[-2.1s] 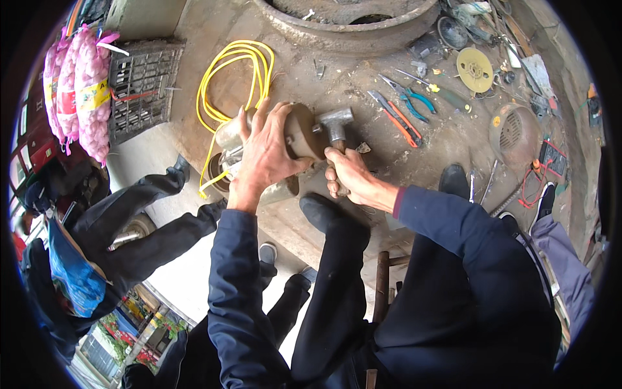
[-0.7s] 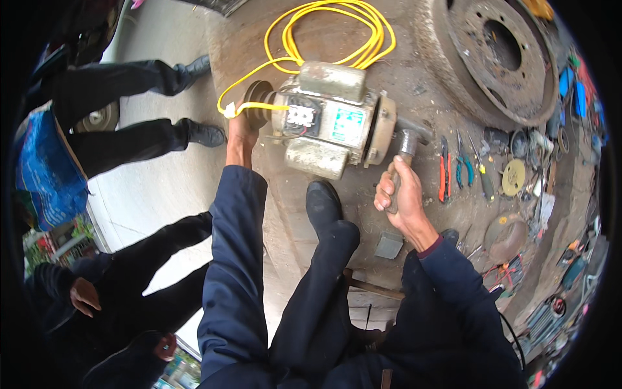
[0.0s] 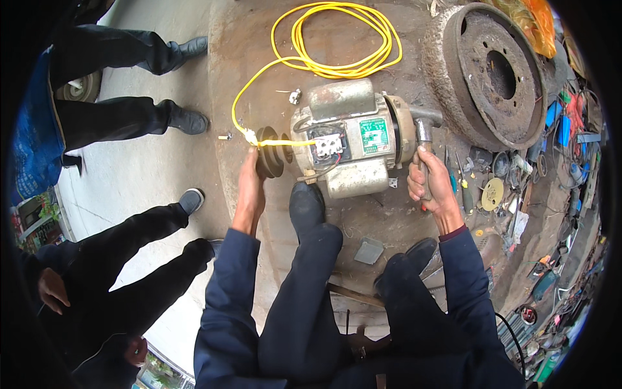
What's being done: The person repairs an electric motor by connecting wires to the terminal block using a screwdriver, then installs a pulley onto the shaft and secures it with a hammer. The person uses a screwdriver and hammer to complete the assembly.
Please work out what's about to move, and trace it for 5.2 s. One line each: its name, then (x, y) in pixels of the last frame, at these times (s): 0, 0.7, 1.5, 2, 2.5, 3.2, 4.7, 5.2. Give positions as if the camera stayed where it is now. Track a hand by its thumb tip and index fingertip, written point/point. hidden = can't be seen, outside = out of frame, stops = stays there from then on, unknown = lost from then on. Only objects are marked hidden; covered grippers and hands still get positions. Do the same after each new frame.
grey electric motor with pulley: (348, 139) (354, 142) (362, 140) (359, 139) (353, 139) stops
steel hammer with wooden handle: (424, 128) (421, 156) (421, 131) (412, 145) (430, 130) (421, 132) (412, 136) (425, 138)
left hand: (248, 148)/(258, 141) (400, 117)/(390, 93) (390, 117)/(382, 97) (380, 113)/(379, 99) (370, 110)/(371, 101) (366, 115)/(369, 104) (361, 122)/(364, 112) (366, 121)/(374, 99)
right hand: (422, 147)/(417, 162) (418, 171)/(414, 186) (416, 149)/(409, 165) (412, 156)/(406, 170) (415, 149)/(408, 162) (404, 150)/(399, 162) (397, 154)/(396, 166) (405, 153)/(400, 164)

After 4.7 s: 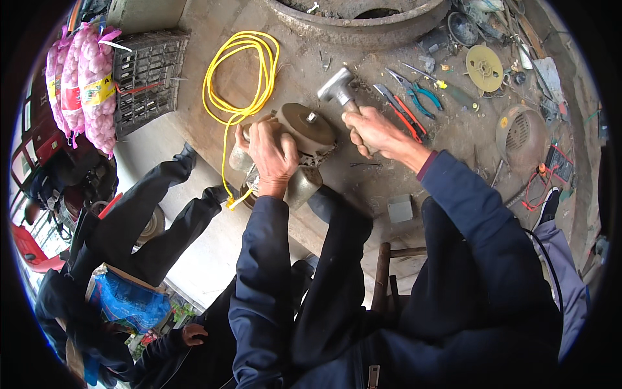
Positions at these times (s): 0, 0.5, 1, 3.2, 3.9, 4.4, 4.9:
grey electric motor with pulley: (287, 154) (288, 153) (284, 156) (251, 181) (253, 182) (248, 182) (277, 167)
steel hammer with wooden handle: (343, 95) (355, 85) (334, 116) (326, 108) (326, 107) (444, 110) hidden
left hand: (283, 135)/(278, 126) (282, 133)/(275, 112) (282, 138)/(277, 119) (293, 138)/(281, 120) (295, 138)/(283, 122) (286, 147)/(274, 132) (289, 202)/(303, 185)
right hand: (343, 122)/(351, 132) (348, 116)/(353, 127) (337, 136)/(346, 147) (334, 132)/(343, 138) (332, 137)/(341, 143) (449, 145)/(453, 145) (319, 89)/(321, 84)

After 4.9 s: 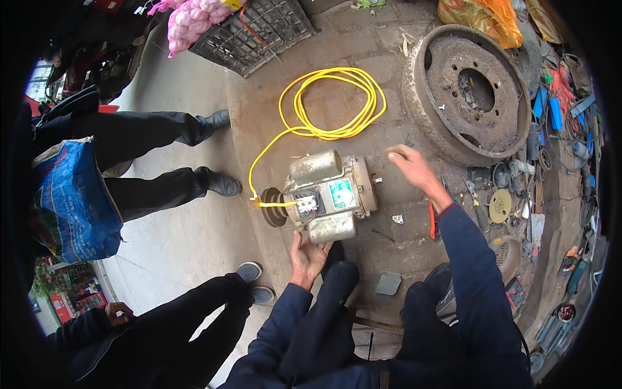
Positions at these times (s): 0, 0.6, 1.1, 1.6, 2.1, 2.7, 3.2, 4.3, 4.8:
grey electric motor with pulley: (326, 196) (347, 172) stops
left hand: (298, 231)/(315, 224) (294, 164)/(310, 163) (356, 240)/(354, 246) (390, 256)/(387, 254) (380, 259)/(375, 258) (397, 266)/(394, 263) (387, 256)/(383, 256) (362, 231)/(364, 234) (356, 227)/(359, 229)
right hand: (393, 159)/(391, 156) (404, 172)/(398, 172) (422, 253)/(424, 252) (459, 260)/(470, 253) (444, 294)/(444, 295) (520, 250)/(521, 256) (409, 289)/(418, 283) (407, 285)/(413, 280) (413, 286)/(418, 283)

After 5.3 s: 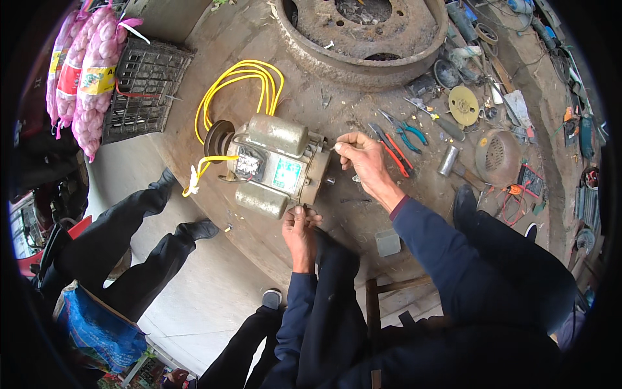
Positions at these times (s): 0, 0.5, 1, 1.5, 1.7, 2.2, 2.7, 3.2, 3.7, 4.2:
right hand: (337, 147)/(337, 144) (325, 152)/(326, 151) (321, 153)/(325, 153) (322, 152)/(327, 151) (323, 154)/(327, 152) (322, 147)/(328, 147) (325, 150)/(330, 150) (320, 152)/(326, 150) (317, 151)/(326, 150) (313, 153)/(322, 150)

